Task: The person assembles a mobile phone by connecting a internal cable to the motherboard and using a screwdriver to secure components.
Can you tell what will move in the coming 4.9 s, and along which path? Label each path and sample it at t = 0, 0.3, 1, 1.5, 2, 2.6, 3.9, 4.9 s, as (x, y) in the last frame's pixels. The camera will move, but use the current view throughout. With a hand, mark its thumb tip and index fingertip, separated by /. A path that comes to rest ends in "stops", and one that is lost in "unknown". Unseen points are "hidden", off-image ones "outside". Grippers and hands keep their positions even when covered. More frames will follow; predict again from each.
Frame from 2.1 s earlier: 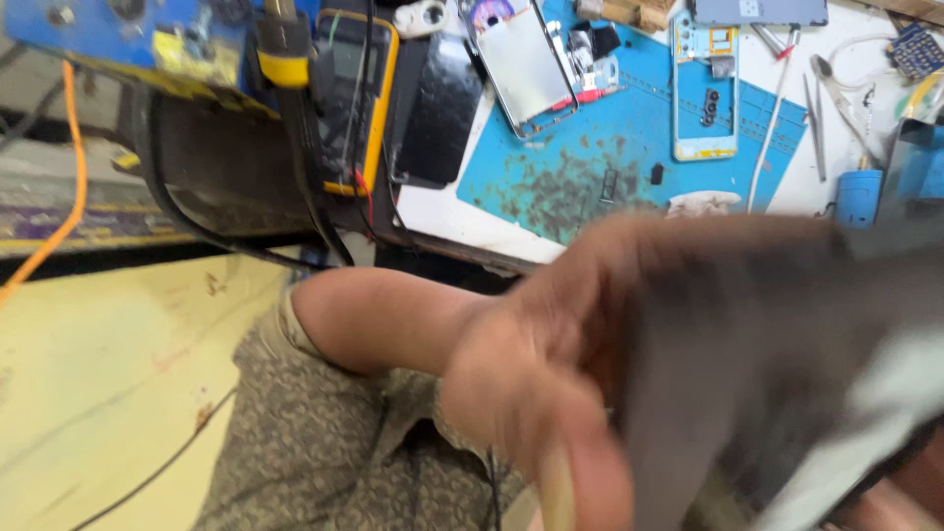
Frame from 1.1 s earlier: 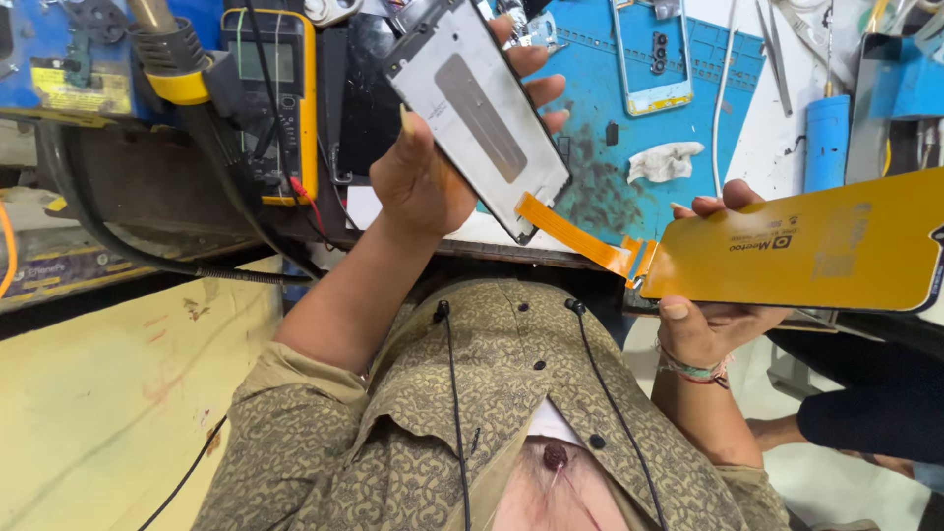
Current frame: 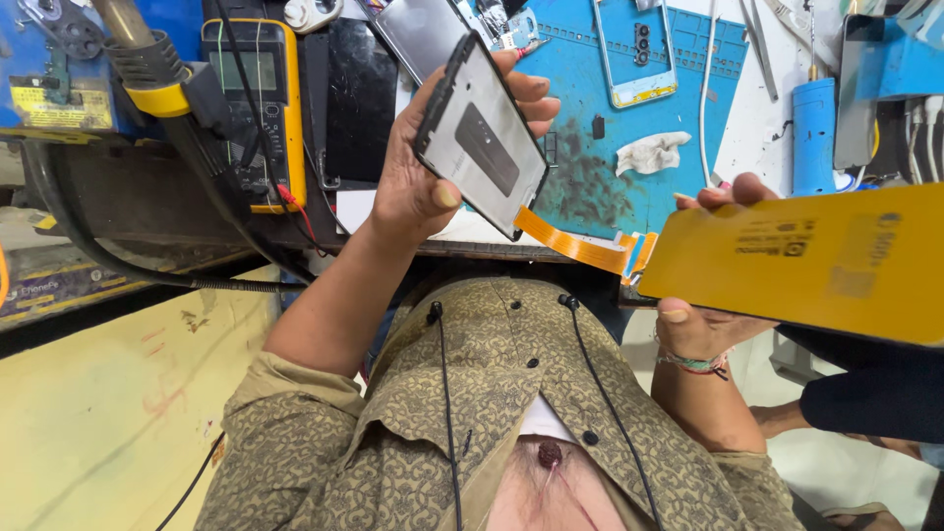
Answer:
open phone chassis with motherboard and battery: (482, 140) (501, 148) (527, 176) (536, 192) (537, 195) (499, 166) (501, 159) (517, 146)
replacement display with yellow back and flex cable: (797, 263) (808, 270) (634, 197) (613, 184) (639, 202) (522, 171) (494, 149) (519, 143)
left hand: (447, 205)/(500, 66) (472, 218)/(516, 85) (519, 263)/(544, 121) (527, 286)/(549, 131) (522, 284)/(546, 137) (503, 248)/(531, 112) (491, 132)/(509, 84) (484, 117)/(502, 111)
right hand: (668, 298)/(788, 213) (677, 294)/(798, 212) (562, 268)/(655, 175) (553, 260)/(632, 177) (560, 264)/(641, 158) (520, 260)/(548, 195) (556, 214)/(540, 210) (567, 210)/(556, 203)

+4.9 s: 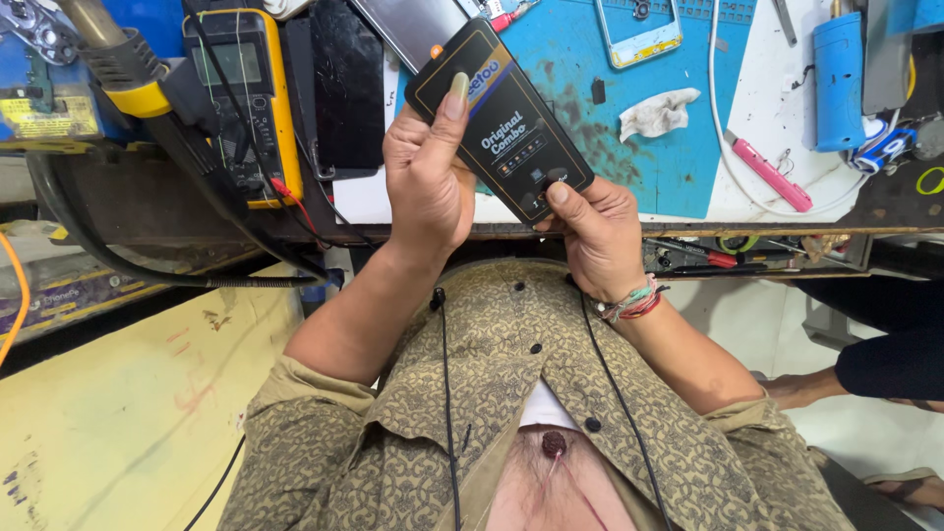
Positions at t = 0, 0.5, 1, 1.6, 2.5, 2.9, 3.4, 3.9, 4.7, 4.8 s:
open phone chassis with motherboard and battery: (497, 125) (504, 127) (535, 107) (507, 154) (545, 176) (543, 174) (553, 180) (546, 193) stops
replacement display with yellow back and flex cable: (499, 122) (504, 124) (526, 109) hidden hidden hidden hidden hidden hidden hidden
left hand: (455, 99)/(472, 90) (472, 109)/(481, 94) (464, 114)/(436, 47) (544, 187)/(556, 128) (571, 217)/(582, 189) (571, 215)/(581, 192) (571, 216)/(580, 201) (571, 222)/(591, 202) (574, 225)/(591, 199) (570, 227)/(581, 204)
right hand: (559, 188)/(548, 182) (564, 193)/(554, 184) (579, 183)/(588, 163) (569, 209)/(600, 157) (580, 163)/(585, 131) (577, 160)/(583, 131) (576, 164)/(589, 149) (574, 158)/(609, 103) (567, 157)/(603, 51) (559, 152)/(609, 41)

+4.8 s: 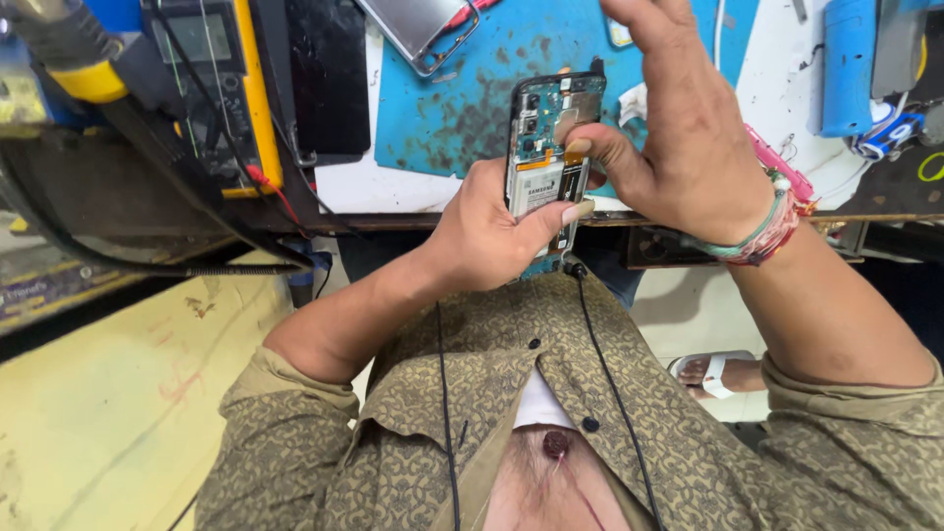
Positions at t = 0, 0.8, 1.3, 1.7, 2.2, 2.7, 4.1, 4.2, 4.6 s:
open phone chassis with motherboard and battery: (550, 170) (494, 117) (495, 118) (496, 116) (493, 117) (495, 114) (421, 91) (413, 82) (415, 79)
white charging cable: (841, 192) (841, 192) (841, 192) (841, 192) (841, 192) (841, 192) (831, 182) (831, 181) (747, 201)
left hand: (571, 212)/(582, 187) (435, 57)/(527, 67) (431, 74)/(520, 71) (432, 76)/(518, 75) (424, 76)/(516, 69) (433, 75)/(521, 77) (443, 77)/(439, 13) (445, 72)/(428, 3) (457, 67)/outside
right hand: (561, 132)/(620, 6) (507, 228)/(526, 184) (518, 218)/(528, 191) (519, 216)/(530, 190) (519, 217)/(527, 185) (522, 213)/(520, 188) unknown

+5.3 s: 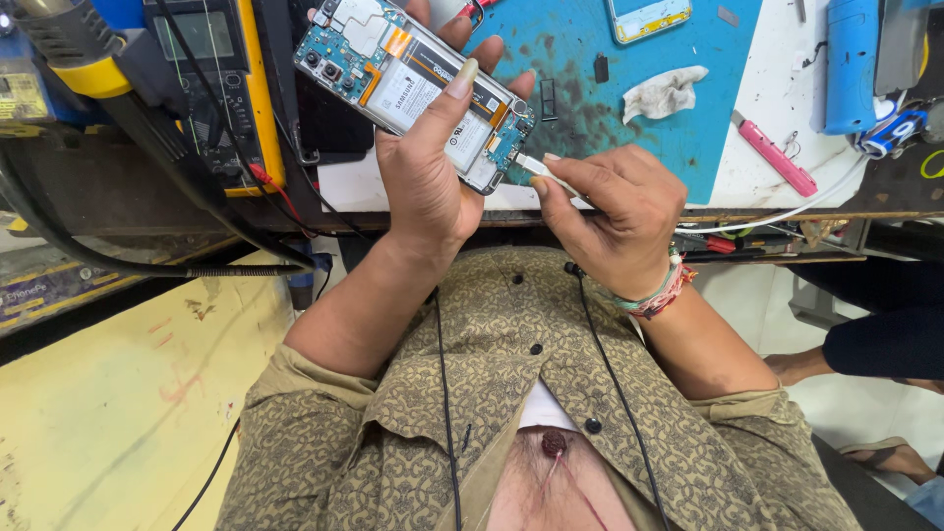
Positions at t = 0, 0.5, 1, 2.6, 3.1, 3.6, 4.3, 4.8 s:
open phone chassis with motherboard and battery: (415, 90) (415, 91) (424, 90) (398, 117) (505, 118) (589, 126) (569, 143) (567, 150)
replacement display with yellow back and flex cable: hidden hidden hidden hidden (515, 117) (588, 122) (568, 140) (566, 147)
white charging cable: (752, 221) (752, 223) (755, 223) (659, 210) (779, 228) (763, 255) (756, 250) (755, 249)
left hand: (462, 81)/(422, 3) (464, 84)/(420, 6) (467, 88)/(433, 14) (423, 124)/(423, 45) (477, 122)/(504, 66) (551, 119)/(571, 92) (548, 134)/(563, 112) (558, 145)/(567, 120)
right hand: (542, 181)/(551, 159) (541, 182)/(550, 161) (536, 186)/(546, 164) outside (559, 221)/(578, 152) (627, 175)/(619, 137) (591, 201)/(584, 180) (608, 160)/(590, 172)

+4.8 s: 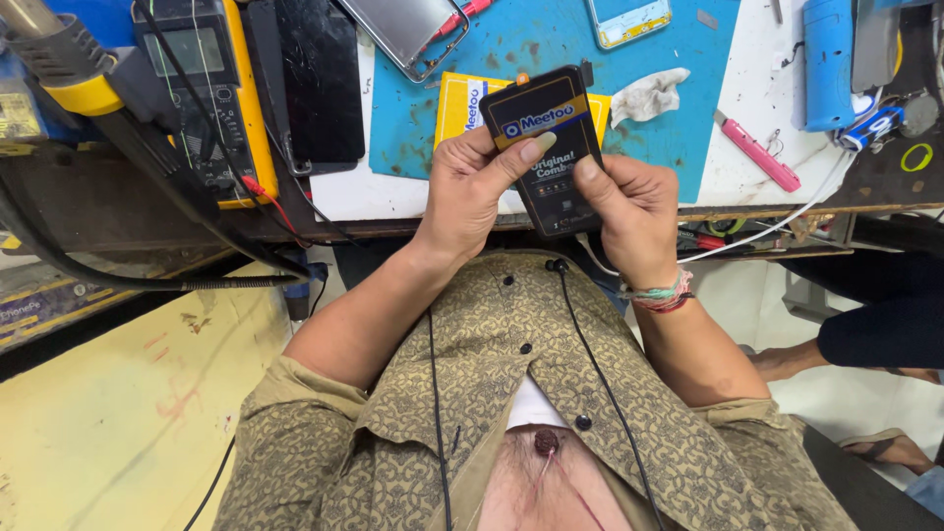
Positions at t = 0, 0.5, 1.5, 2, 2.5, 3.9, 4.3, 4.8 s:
open phone chassis with motherboard and battery: (546, 155) (533, 140) (525, 125) (529, 136) stops
replacement display with yellow back and flex cable: (546, 152) (533, 137) hidden hidden hidden hidden hidden hidden
white charging cable: (730, 246) (726, 245) (724, 259) (688, 250) stops
light blue phone midframe: (628, 19) (628, 19) (628, 19) (615, 23) (674, 28) (659, 51) (653, 60) (518, 123)
left hand: (538, 150)/(545, 126) (517, 132)/(529, 114) (422, 119)/(416, 74) (455, 155)/(427, 103) (427, 154)/(396, 108) (516, 194)/(492, 135) (515, 193)/(479, 118) (482, 169)/(454, 52)
right hand: (588, 164)/(571, 175) (583, 180)/(561, 168) (557, 167)/(558, 128) (588, 45)/(650, 3) (689, 52)/(729, 19) (663, 94)/(711, 52) (649, 114)/(710, 67) (579, 167)/(621, 112)

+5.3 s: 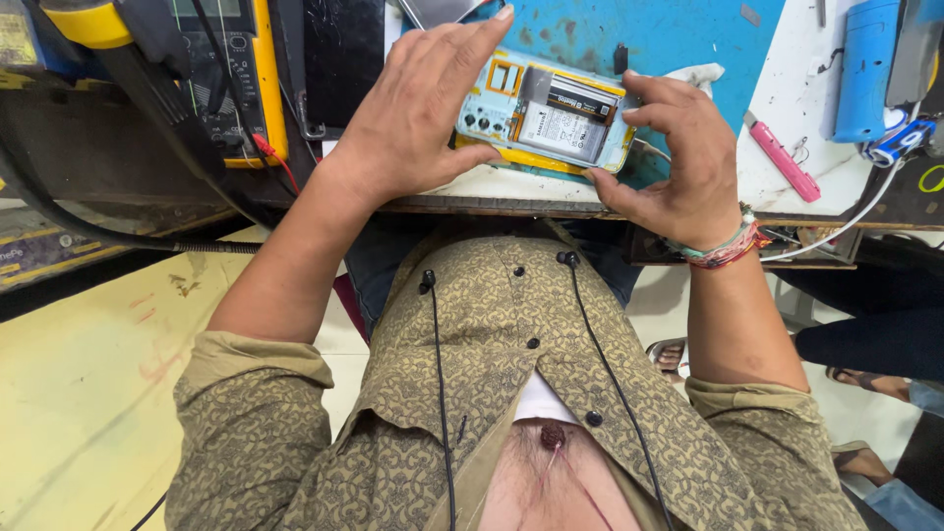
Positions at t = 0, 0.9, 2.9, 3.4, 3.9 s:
light blue phone midframe: (546, 112) (687, 43) (695, 53) (700, 36) (713, 12)
left hand: (495, 158)/(493, 18) (439, 62)/outside (609, 10)/outside outside outside
right hand: (596, 166)/(634, 112) (782, 60)/(745, 73) (796, 79)/(728, 97) (809, 67)/(728, 82) (777, 47)/(751, 50)

